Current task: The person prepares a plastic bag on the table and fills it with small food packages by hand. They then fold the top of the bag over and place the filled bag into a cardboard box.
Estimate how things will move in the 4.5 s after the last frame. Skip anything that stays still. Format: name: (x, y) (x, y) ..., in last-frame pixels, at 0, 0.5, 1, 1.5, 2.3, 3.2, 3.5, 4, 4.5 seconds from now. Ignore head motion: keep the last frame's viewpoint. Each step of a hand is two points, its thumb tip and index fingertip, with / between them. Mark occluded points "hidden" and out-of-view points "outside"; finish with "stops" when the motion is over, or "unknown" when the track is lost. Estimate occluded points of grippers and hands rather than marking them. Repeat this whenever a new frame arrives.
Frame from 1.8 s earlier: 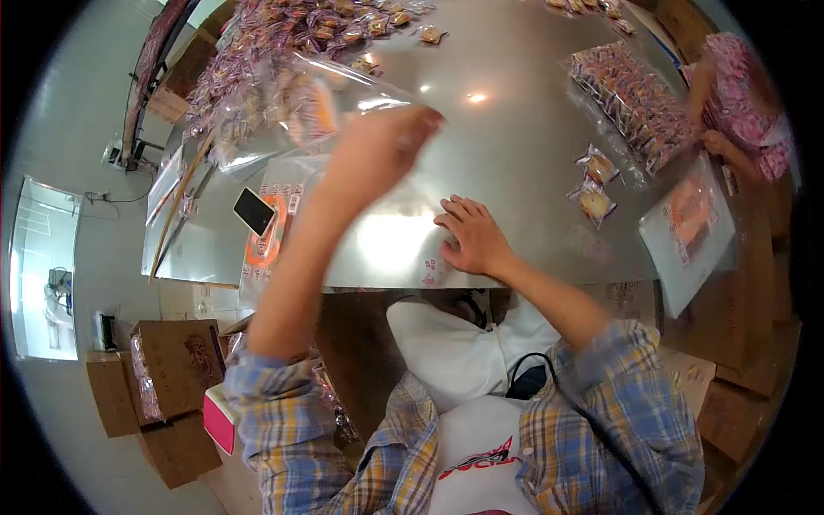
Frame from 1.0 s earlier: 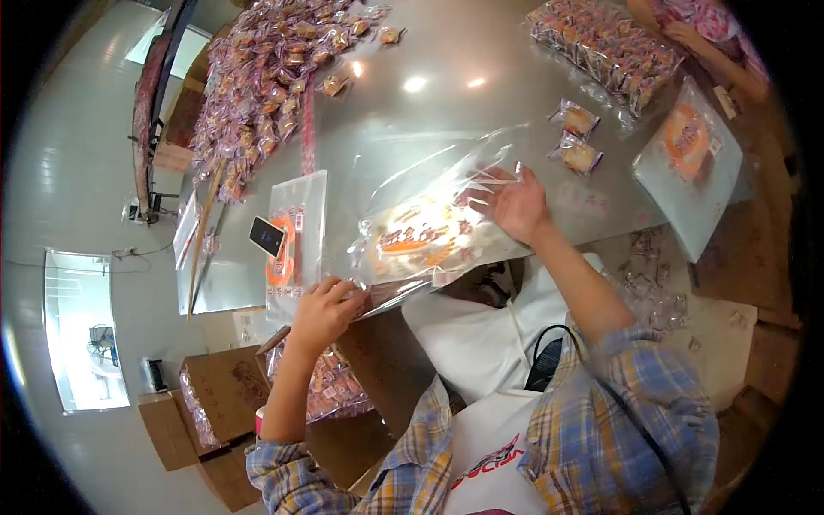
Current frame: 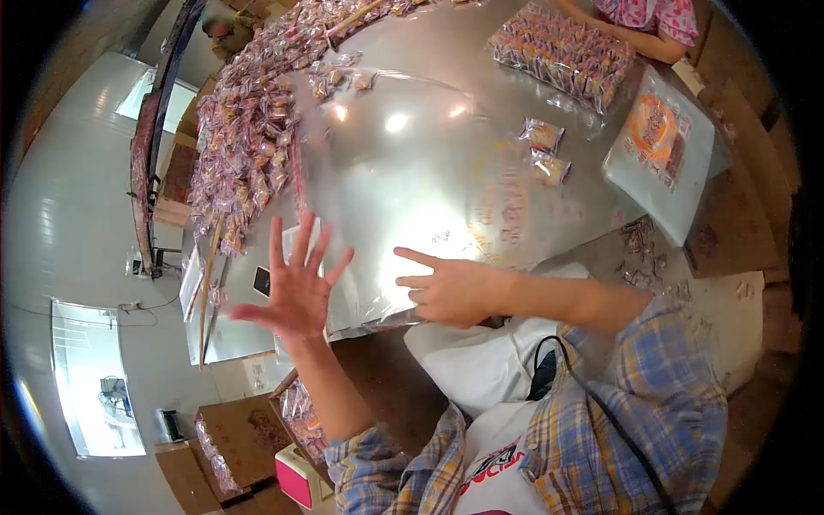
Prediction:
clear printed plastic bag: (431, 206) (414, 257) (417, 254) (417, 246) (420, 224) (413, 195) (411, 194) (414, 189) (433, 205)
left hand: (238, 306)/(283, 217) (348, 303)/(335, 298) (405, 263)/(372, 247) (365, 263)/(343, 249) (369, 262)/(345, 255) (400, 274)/(367, 255) (426, 271)/(414, 253) (444, 256)/(430, 250) (449, 256)/(441, 249)
right hand: (440, 312)/(436, 310) (458, 276)/(450, 245) (423, 263)/(419, 227) (419, 235)/(402, 210) (430, 188)/(424, 184) (470, 249)/(466, 227) (457, 238)/(448, 215) (452, 231)/(437, 201) (449, 222)/(441, 194)

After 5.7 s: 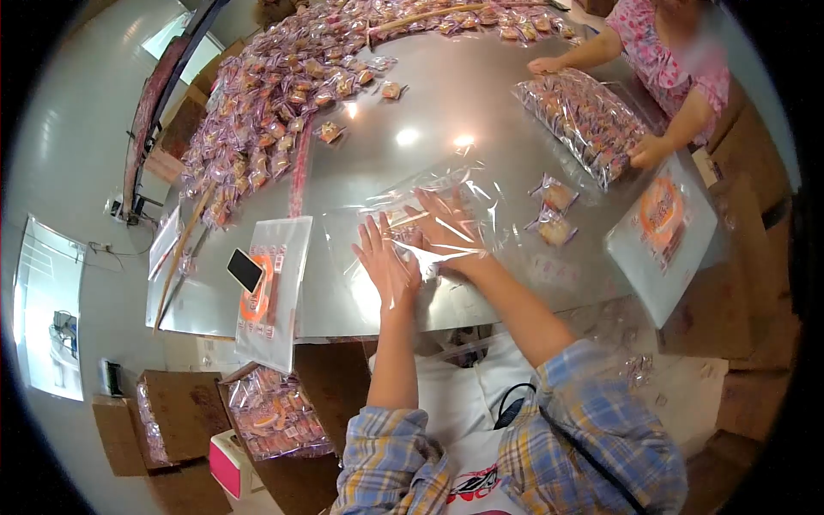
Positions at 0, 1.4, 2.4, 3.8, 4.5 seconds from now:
clear printed plastic bag: (418, 238) (393, 260) (384, 234) (403, 246) (401, 192)
left hand: (407, 237)/(373, 217) (385, 278)/(346, 253) (368, 236)/(343, 217) (391, 255)/(364, 231) (384, 190)/(362, 173)
right hand: (413, 241)/(407, 208) (410, 247)/(412, 201) (390, 208)/(393, 174) (403, 223)/(408, 194) (391, 175)/(396, 149)

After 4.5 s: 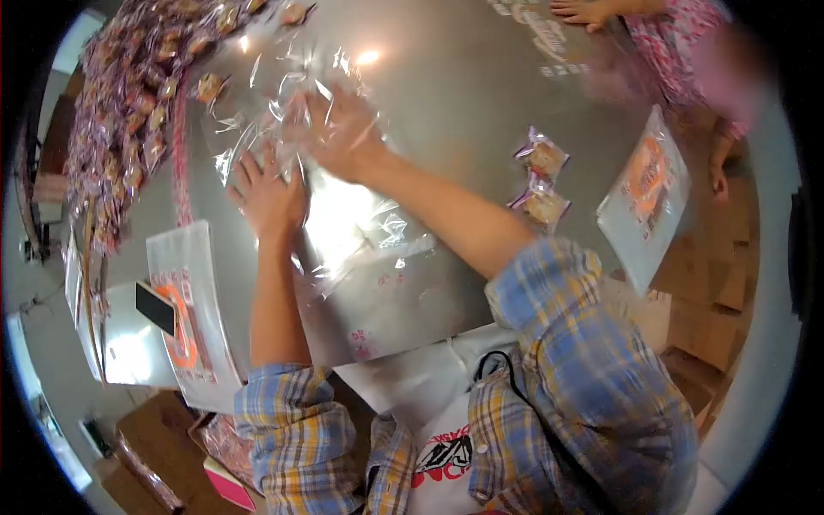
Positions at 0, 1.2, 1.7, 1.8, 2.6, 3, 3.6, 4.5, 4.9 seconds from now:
clear printed plastic bag: (322, 161) (401, 257) (412, 291) (402, 284) (404, 275) (414, 313) (416, 317) (404, 283) (421, 323)
small purple-edged snack packet: (543, 154) (538, 183) (550, 183) (543, 184) (556, 269) (476, 363) (445, 372) (452, 362) (435, 382)
small purple-edged snack packet: (542, 203) hidden (538, 235) (536, 237) (544, 322) (504, 400) hidden hidden (478, 408)
left hand: (296, 162)/(260, 141) (373, 314)/(377, 296) (395, 369)/(382, 379) (377, 366)/(364, 367) (364, 363)/(360, 359) (370, 377)/(363, 372) (373, 389)/(372, 379) (393, 369)/(389, 358) (381, 387)/(372, 380)
right hand: (306, 142)/(307, 100) (540, 196)/(560, 169) (544, 199)/(566, 174) (539, 203)/(564, 177) (574, 292)/(562, 274) (486, 403)/(475, 367) (453, 395)/(460, 369) (463, 385)/(459, 345) (444, 411)/(432, 378)

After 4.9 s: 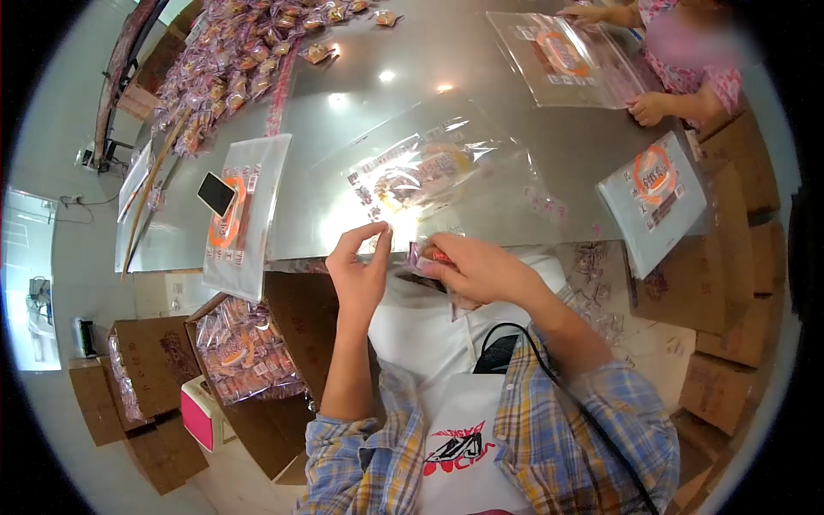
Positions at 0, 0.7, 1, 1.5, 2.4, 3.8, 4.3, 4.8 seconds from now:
clear printed plastic bag: (427, 180) (424, 194) (424, 189) (395, 192) (344, 228) (460, 186) (471, 179) (465, 176)
small purple-edged snack packet: (430, 259) (465, 232) (445, 250) (434, 268) (340, 214) (414, 155) (407, 182) (394, 162)
small purple-edged snack packet: (463, 300) (499, 283) (495, 278) hidden hidden (449, 188) stops
left hand: (384, 235)/(379, 226) (373, 249)/(368, 242) (385, 252)/(380, 243) (374, 272)/(370, 268) (395, 298)/(396, 293) (407, 272)/(398, 269) (410, 260)/(383, 243) (416, 272)/(405, 265)
right hand: (430, 271)/(428, 248) (459, 259)/(452, 225) (453, 273)/(424, 237) (440, 283)/(409, 256) (344, 228)/(326, 195) (417, 168)/(405, 135) (409, 201)/(404, 163) (389, 173)/(395, 152)

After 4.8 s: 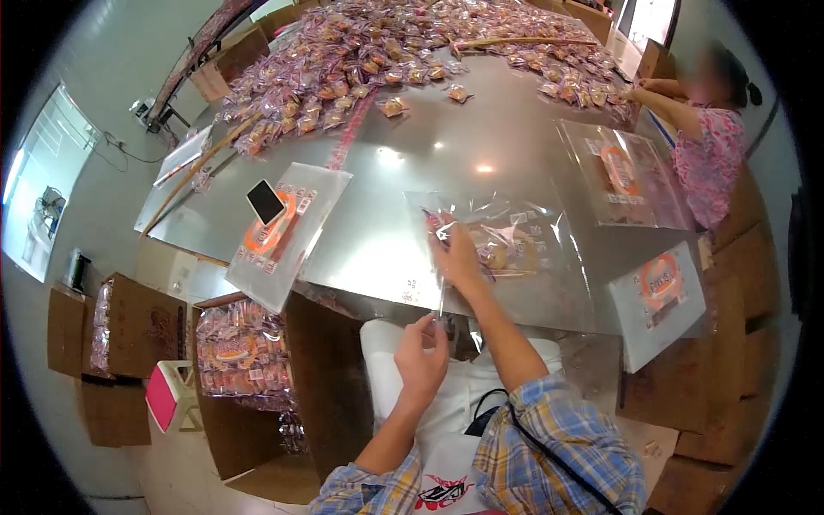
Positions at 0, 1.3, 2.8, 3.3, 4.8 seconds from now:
clear printed plastic bag: (500, 255) (460, 240) (453, 246) (433, 239) (432, 236)
small purple-edged snack packet: (440, 228) (399, 256) (399, 248) (371, 240) (377, 246)
left hand: (439, 326)/(432, 318) (462, 334)/(432, 285) (419, 328)/(409, 297) (445, 339)/(448, 307) (359, 243)/(364, 244)
right hand: (434, 236)/(443, 220) (391, 261)/(390, 242) (398, 256)/(403, 239) (363, 254)/(370, 234) (377, 264)/(382, 239)

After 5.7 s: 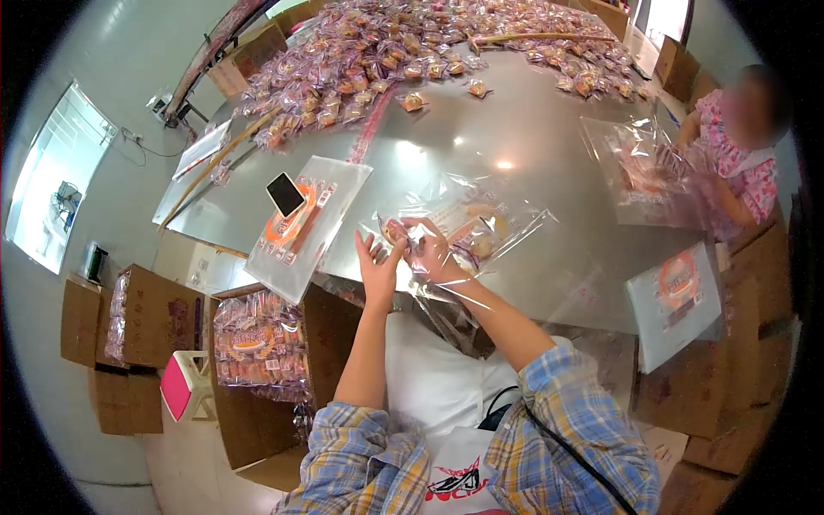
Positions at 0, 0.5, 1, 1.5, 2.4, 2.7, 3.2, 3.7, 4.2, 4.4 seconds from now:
small purple-edged snack packet: (395, 233) (392, 242) (393, 238) (387, 231) (370, 229) (366, 221) (369, 220) (375, 209) stops
small purple-edged snack packet: (475, 241) (475, 241) (475, 241) (463, 227) (377, 214) (379, 211) (396, 213) (390, 207) (398, 198) (390, 198)
left hand: (404, 241)/(365, 232) (410, 243)/(368, 234) (391, 236)/(361, 227) (395, 234)/(362, 225) (397, 241)/(362, 224) (390, 240)/(356, 226) (399, 246)/(366, 224) (395, 256)/(367, 251) (397, 309)/(397, 298) (397, 311)/(395, 300)
right hand: (398, 247)/(400, 227) (404, 250)/(401, 230) (409, 251)/(405, 226) (464, 256)/(468, 231) (404, 234)/(409, 212) (399, 233)/(405, 205) (400, 224)/(412, 207) (400, 230)/(408, 212) (407, 220)/(420, 199) (386, 228)/(404, 194)

